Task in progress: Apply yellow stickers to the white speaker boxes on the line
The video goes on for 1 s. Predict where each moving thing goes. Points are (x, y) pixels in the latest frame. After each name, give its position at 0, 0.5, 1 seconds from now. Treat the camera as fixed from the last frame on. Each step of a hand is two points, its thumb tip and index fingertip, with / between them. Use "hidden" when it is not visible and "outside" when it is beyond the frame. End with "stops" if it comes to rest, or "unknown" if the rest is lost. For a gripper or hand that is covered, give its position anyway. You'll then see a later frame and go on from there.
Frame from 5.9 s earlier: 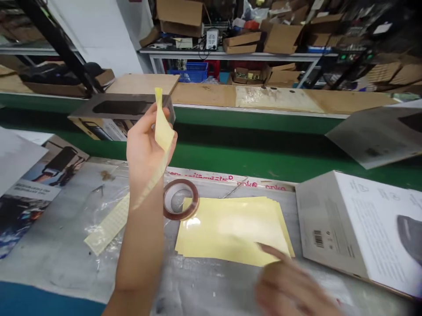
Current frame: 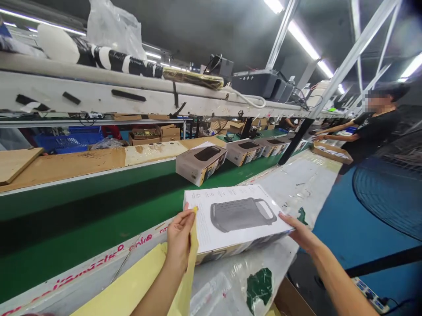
yellow sticker sheet with white oval labels: (187, 268) (248, 168) hidden
white speaker box: (237, 221) (231, 210) (288, 197)
left hand: (196, 212)/(194, 210) (272, 140)/(273, 144) outside
right hand: (278, 215)/(276, 222) (224, 261)/(215, 253) unknown

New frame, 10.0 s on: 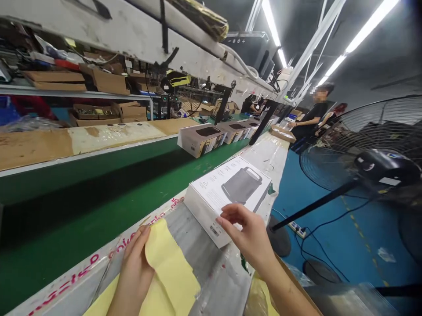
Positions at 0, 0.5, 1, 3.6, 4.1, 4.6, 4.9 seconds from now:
yellow sticker sheet with white oval labels: (170, 268) (164, 265) (161, 264) hidden hidden hidden hidden
glossy plain yellow sticker sheet: (148, 307) (148, 307) (148, 307) outside outside outside outside
right hand: (220, 216)/(222, 214) (209, 210)/(211, 205) (211, 208)/(212, 191) outside outside outside outside

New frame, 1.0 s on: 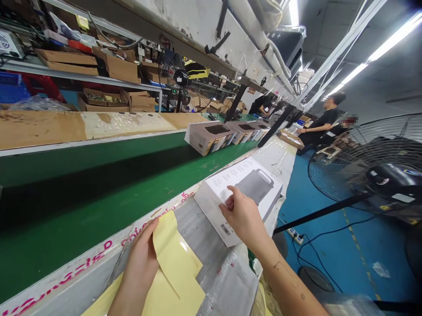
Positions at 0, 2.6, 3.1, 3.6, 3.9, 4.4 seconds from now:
glossy plain yellow sticker sheet: (162, 300) outside outside outside stops
right hand: (224, 206)/(226, 189) outside outside outside outside outside

